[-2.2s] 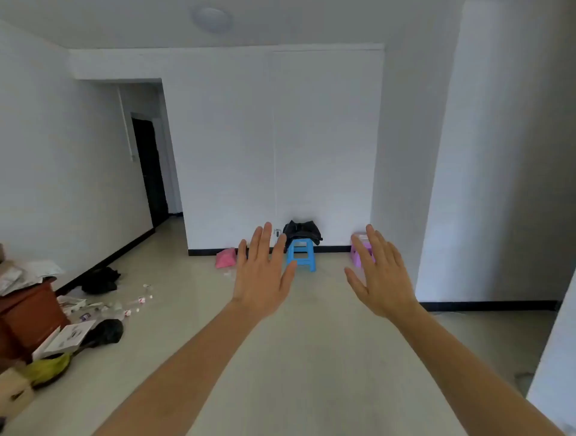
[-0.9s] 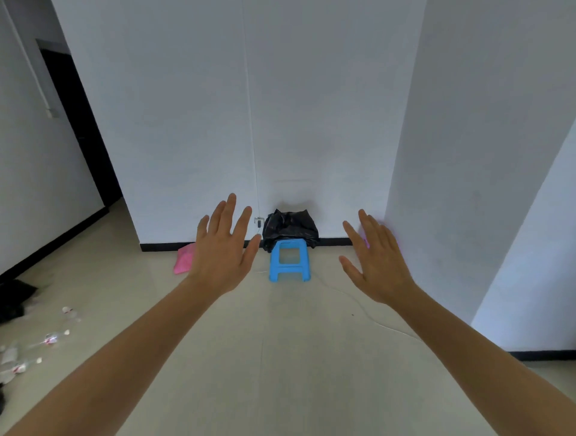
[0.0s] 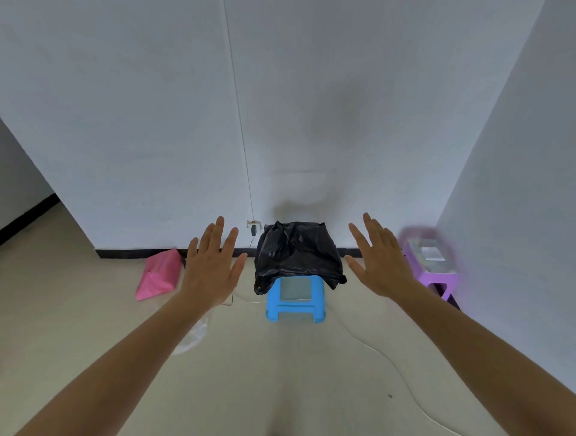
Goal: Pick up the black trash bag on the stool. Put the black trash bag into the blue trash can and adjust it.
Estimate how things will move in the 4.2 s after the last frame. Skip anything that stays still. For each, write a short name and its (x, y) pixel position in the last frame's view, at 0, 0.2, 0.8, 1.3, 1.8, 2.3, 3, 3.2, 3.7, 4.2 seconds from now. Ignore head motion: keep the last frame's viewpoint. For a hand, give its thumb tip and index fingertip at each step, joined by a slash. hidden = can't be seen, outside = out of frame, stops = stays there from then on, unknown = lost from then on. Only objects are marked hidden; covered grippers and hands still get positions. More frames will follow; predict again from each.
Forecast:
black trash bag: (297, 252) (297, 252) (297, 252) (297, 252) (294, 241) (365, 252) outside hidden hidden hidden
left hand: (243, 254)/(233, 233) (253, 215)/(246, 198) (281, 234)/(280, 230) (279, 278)/(275, 269) (274, 229)/(276, 228) (353, 219)/(359, 220) unknown
right hand: (348, 257)/(355, 225) (330, 229)/(336, 205) (318, 236)/(321, 225) (316, 278)/(312, 269) (319, 230)/(320, 227) (392, 250)/(392, 261) unknown

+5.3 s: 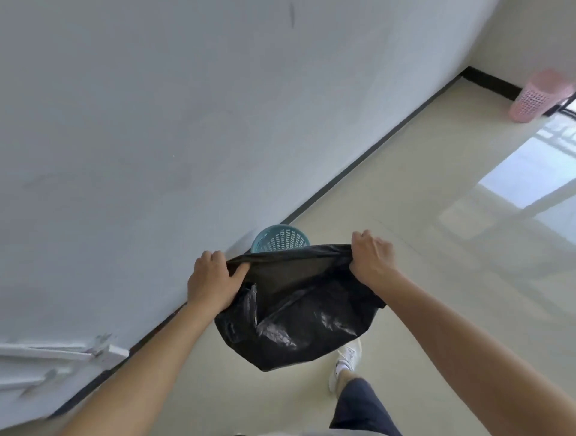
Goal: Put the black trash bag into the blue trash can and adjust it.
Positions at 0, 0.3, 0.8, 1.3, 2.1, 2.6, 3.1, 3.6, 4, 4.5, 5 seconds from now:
black trash bag: (295, 306) (304, 248) (277, 230) (287, 261) (278, 256) (282, 256) (285, 255) (285, 260) stops
blue perforated trash can: (280, 243) (280, 243) (280, 243) (280, 243) (280, 243) (280, 243) (280, 243) (286, 260) (287, 265) stops
left hand: (250, 259)/(224, 265) (246, 255)/(238, 237) (256, 259)/(250, 238) (274, 268)/(275, 257) (262, 255)/(261, 251) (256, 255)/(262, 252) (254, 251)/(256, 246) (260, 247)/(257, 251) (255, 247)/(253, 248) (256, 251)/(254, 254) (263, 247)/(262, 237)
right hand: (359, 255)/(358, 242) (357, 201)/(353, 193) (309, 231)/(303, 211) (297, 255)/(293, 243) (280, 247)/(287, 245) (302, 235)/(299, 232) (300, 231)/(303, 232) (301, 232)/(301, 231) (291, 235)/(298, 237) (286, 230)/(287, 230) (287, 230)/(291, 235)

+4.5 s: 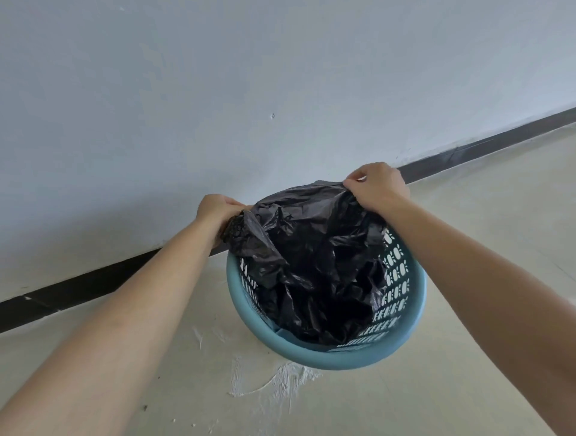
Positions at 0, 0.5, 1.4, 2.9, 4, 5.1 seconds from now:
black trash bag: (311, 261) (314, 262) (317, 239) (320, 249) (348, 206) (337, 209)
blue perforated trash can: (324, 277) (326, 280) (325, 256) (328, 262) (351, 247) (351, 247)
left hand: (255, 208)/(249, 212) (276, 195)/(283, 172) (251, 214)/(269, 179) (274, 204)/(263, 215) (337, 189)/(311, 173) (372, 267)/(374, 265)
right hand: (349, 180)/(349, 184) (352, 181)/(357, 199) (360, 200)/(376, 177) (356, 221)/(373, 217) (402, 210)/(422, 169) (411, 249)/(409, 250)

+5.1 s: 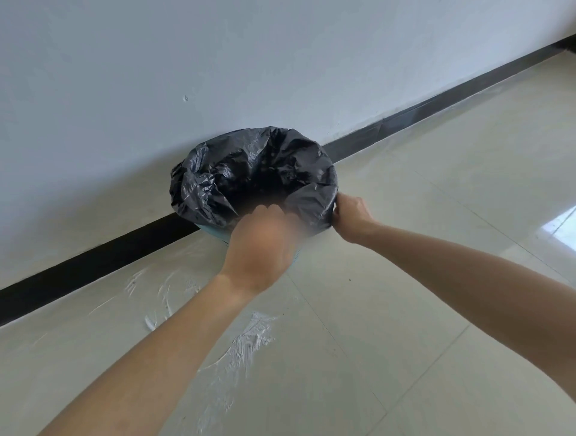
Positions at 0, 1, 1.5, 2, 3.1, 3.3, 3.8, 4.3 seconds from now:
black trash bag: (256, 180) (252, 190) (257, 208) (256, 209) (259, 220) (256, 221) (247, 209) (239, 189)
blue perforated trash can: (256, 211) (250, 216) (253, 222) (253, 223) (257, 229) (254, 230) (246, 221) (236, 200)
left hand: (285, 224)/(289, 223) (205, 218)/(198, 217) (191, 216)/(177, 178) (163, 190)/(197, 203) (234, 206)/(226, 211) (244, 229)/(234, 219) (258, 256)/(222, 263) (231, 239)/(217, 213)
right hand: (334, 210)/(332, 210) (321, 180)/(319, 167) (319, 178)/(305, 162) (316, 173)/(304, 165) (307, 171)/(299, 154) (297, 175)/(298, 145) (296, 199)/(309, 158) (290, 166)/(313, 138)

